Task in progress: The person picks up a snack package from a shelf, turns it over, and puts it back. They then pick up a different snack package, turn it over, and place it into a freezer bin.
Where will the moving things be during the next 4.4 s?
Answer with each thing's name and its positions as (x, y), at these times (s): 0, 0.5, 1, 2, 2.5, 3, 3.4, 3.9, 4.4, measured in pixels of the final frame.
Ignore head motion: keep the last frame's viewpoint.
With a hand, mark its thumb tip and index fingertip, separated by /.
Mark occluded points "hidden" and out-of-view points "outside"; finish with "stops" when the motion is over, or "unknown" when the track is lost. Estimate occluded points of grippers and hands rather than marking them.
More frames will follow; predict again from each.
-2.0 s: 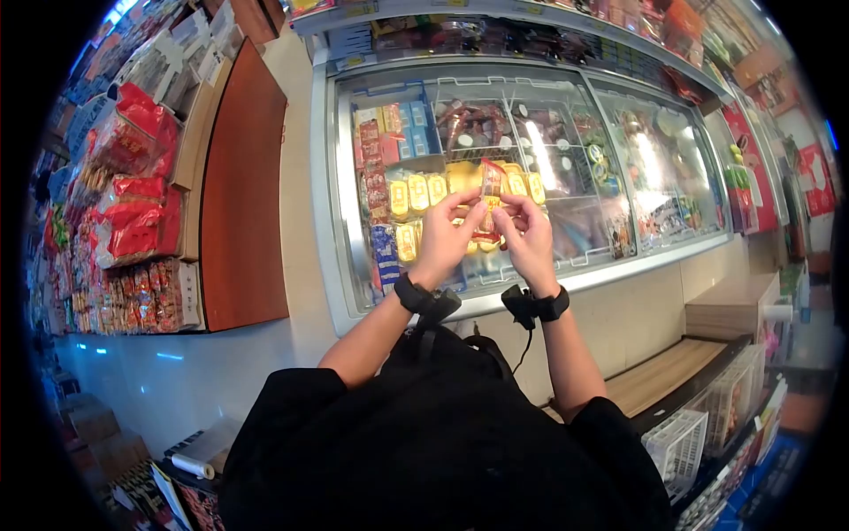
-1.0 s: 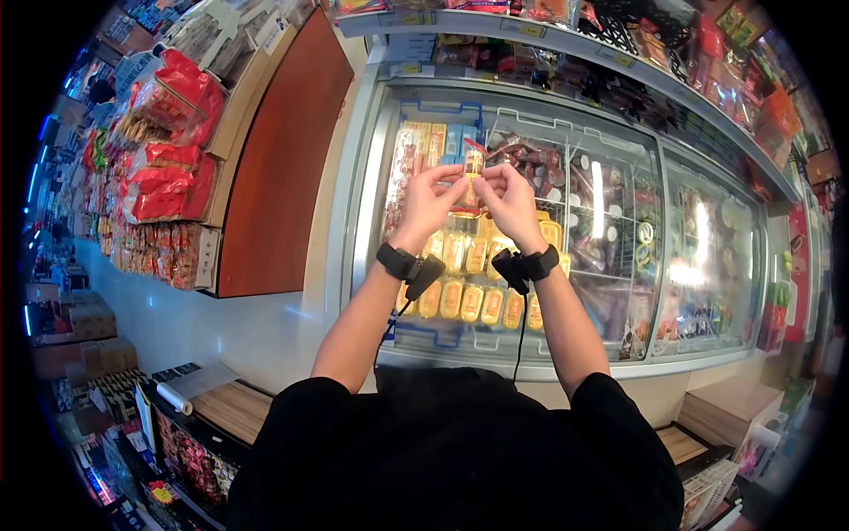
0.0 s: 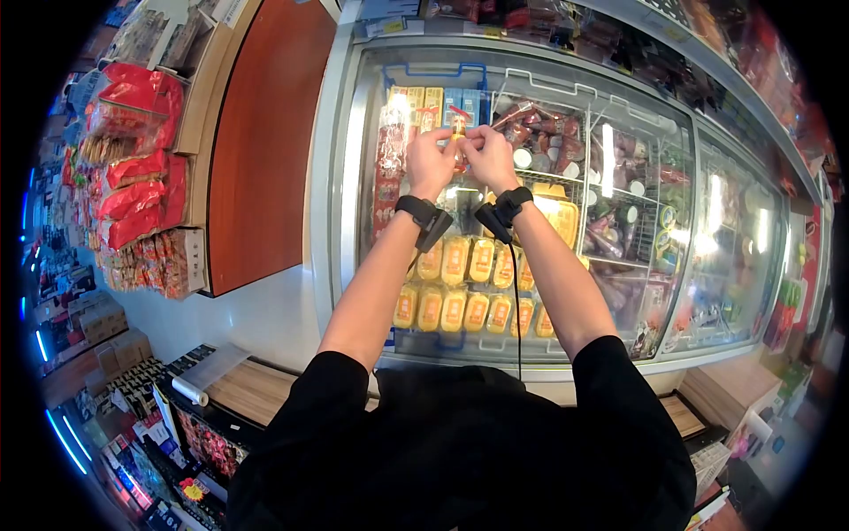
left hand: (452, 143)/(448, 133) (448, 143)/(446, 133) (446, 144)/(447, 131) (427, 225)/(424, 214) (415, 372)/(416, 359) (364, 417)/(369, 404) (268, 442)/(272, 430) (234, 450)/(237, 442) (194, 424)/(197, 417)
right hand: (462, 140)/(471, 137) (455, 139)/(463, 134) (453, 139)/(461, 133) (481, 196)/(484, 186) (447, 368)/(446, 355) (386, 423)/(386, 414) (287, 442)/(291, 434) (237, 444)/(241, 439) (193, 418)/(197, 415)

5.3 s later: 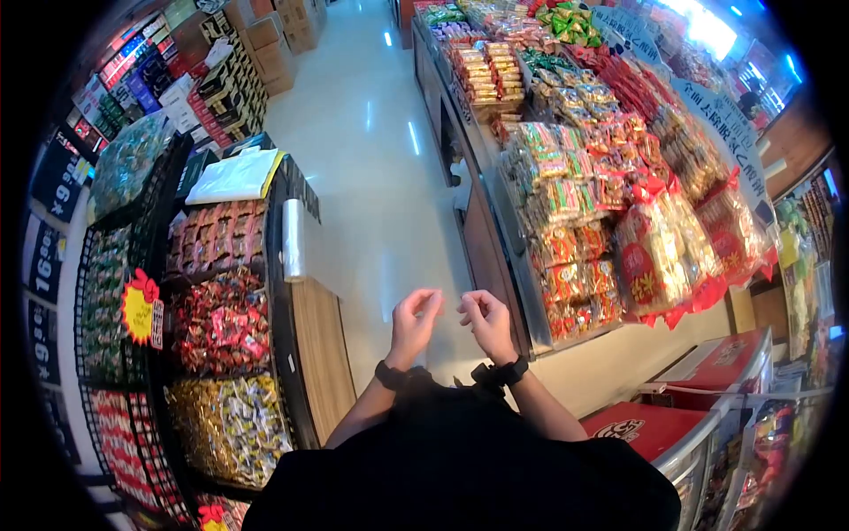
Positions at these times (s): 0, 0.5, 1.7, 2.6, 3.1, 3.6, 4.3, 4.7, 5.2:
red-ended clear-wrapped snack bar: hidden hidden hidden hidden hidden (524, 133) (518, 129) (515, 102) (517, 88)
left hand: (439, 294)/(441, 293) (414, 196)/(418, 200) (474, 87)/(476, 93) (484, 79)/(485, 85) (507, 108)/(507, 111) (512, 123)/(514, 127) (511, 121)/(509, 125) (511, 96)/(511, 102) (515, 80)/(519, 87)
right hand: (465, 297)/(462, 299) (436, 198)/(433, 206) (482, 93)/(480, 97) (495, 90)/(492, 95) (511, 120)/(511, 128) (521, 127)/(515, 134) (517, 125)/(511, 131) (515, 98)/(513, 105) (518, 83)/(522, 89)

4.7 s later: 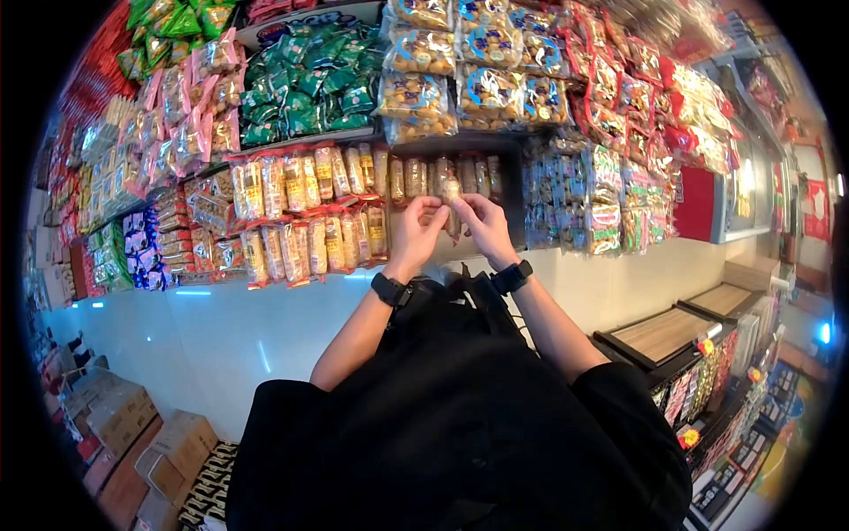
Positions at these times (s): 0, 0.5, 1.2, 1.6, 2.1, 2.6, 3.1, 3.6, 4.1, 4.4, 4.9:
red-ended clear-wrapped snack bar: (451, 199) (554, 249) (669, 348) (689, 342) (715, 320) (727, 318) (747, 312) (759, 286) (763, 261) (767, 255) (768, 245)
left hand: (447, 209)/(443, 205) (549, 253)/(548, 240) (667, 351)/(667, 344) (687, 343)/(685, 341) (715, 320)/(712, 319) (729, 318)/(727, 314) (747, 311)/(746, 306) (760, 286)/(759, 282) (764, 261)/(762, 257) (768, 256)/(766, 251) (769, 247)/(767, 242)
right hand: (458, 203)/(454, 204) (569, 256)/(562, 241) (674, 358)/(674, 349) (689, 353)/(693, 344) (715, 328)/(716, 322) (727, 324)/(727, 320) (749, 318)/(748, 313) (761, 290)/(760, 287) (765, 265)/(765, 260) (769, 259)/(769, 254) (770, 249)/(769, 243)

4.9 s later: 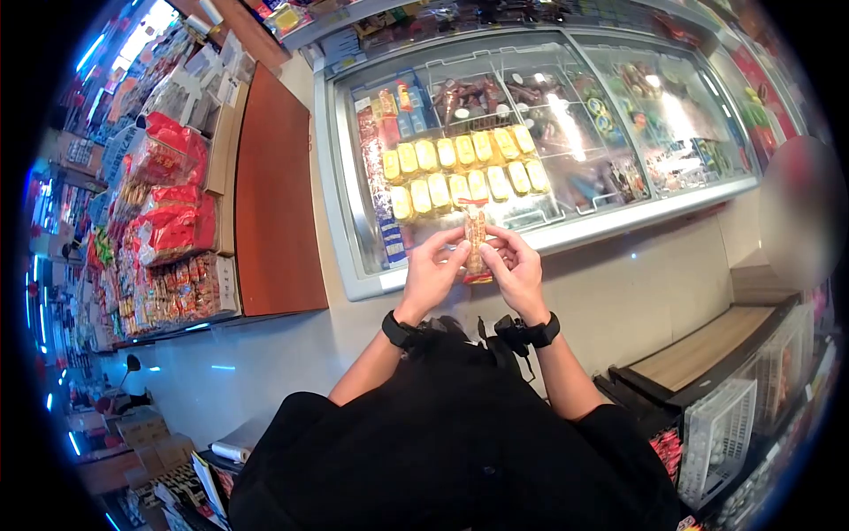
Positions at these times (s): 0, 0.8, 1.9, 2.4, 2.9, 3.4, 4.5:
red-ended clear-wrapped snack bar: (476, 239) (447, 132) (386, 87) (393, 99) stops
left hand: (467, 245)/(467, 231) (436, 140)/(435, 132) (379, 85)/(378, 86) (385, 96)/(386, 98) (387, 99)/(386, 98) (387, 97)/(386, 98) (400, 180)/(402, 177)
right hand: (482, 249)/(486, 228) (450, 137)/(453, 121) (388, 84)/(393, 82) (393, 94)/(399, 96) (391, 94)/(398, 95) (395, 87)/(401, 88) (417, 164)/(414, 172)

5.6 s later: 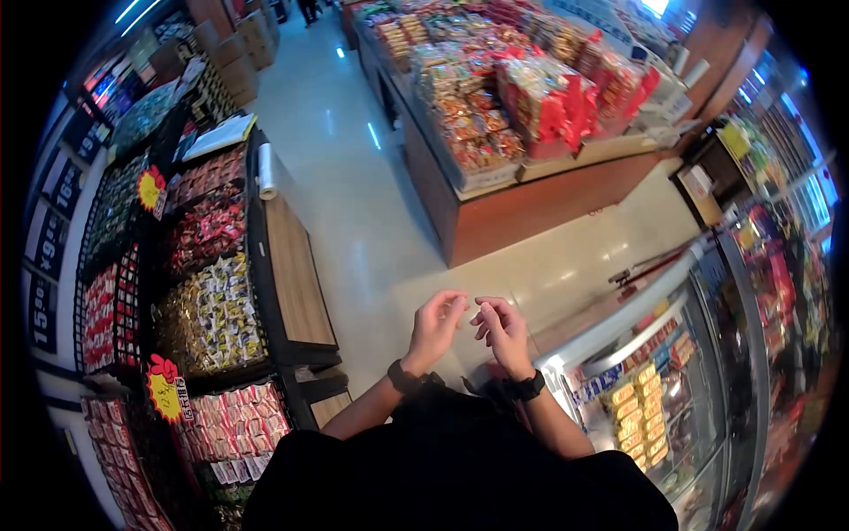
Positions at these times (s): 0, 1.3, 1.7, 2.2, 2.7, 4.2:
left hand: (462, 300)/(465, 297) (354, 122)/(359, 125) (327, 93)/(332, 97) (338, 64)/(342, 67) (359, 46)/(363, 50) (415, 41)/(415, 46)
right hand: (485, 306)/(477, 302) (365, 112)/(363, 117) (338, 87)/(336, 93) (351, 59)/(350, 65) (369, 53)/(370, 53) (421, 50)/(423, 55)

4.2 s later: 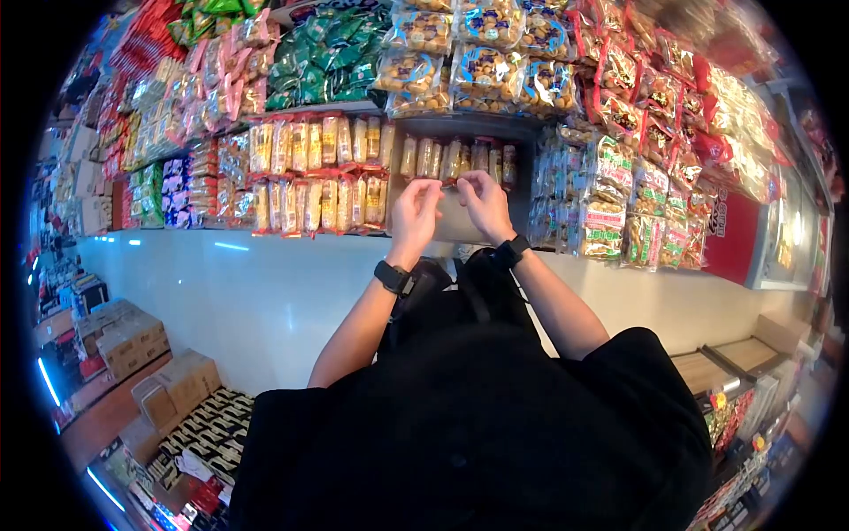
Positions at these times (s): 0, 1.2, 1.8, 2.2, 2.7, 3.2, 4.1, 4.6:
red-ended snack bar with dark and yellow label: (454, 159) (447, 163) (451, 205) (487, 246) (626, 358) (668, 413) (722, 400) (742, 397)
left hand: (436, 185)/(440, 187) (444, 174)/(445, 170) (437, 218)/(448, 200) (473, 247)/(490, 236) (620, 358)/(619, 358) (666, 409)/(661, 410) (721, 396)/(716, 395) (744, 394)/(743, 392)
right hand: (462, 181)/(463, 178) (452, 155)/(455, 156) (468, 204)/(466, 194) (494, 258)/(504, 235) (630, 370)/(637, 350) (662, 426)/(675, 412) (719, 406)/(721, 399) (740, 403)/(742, 396)

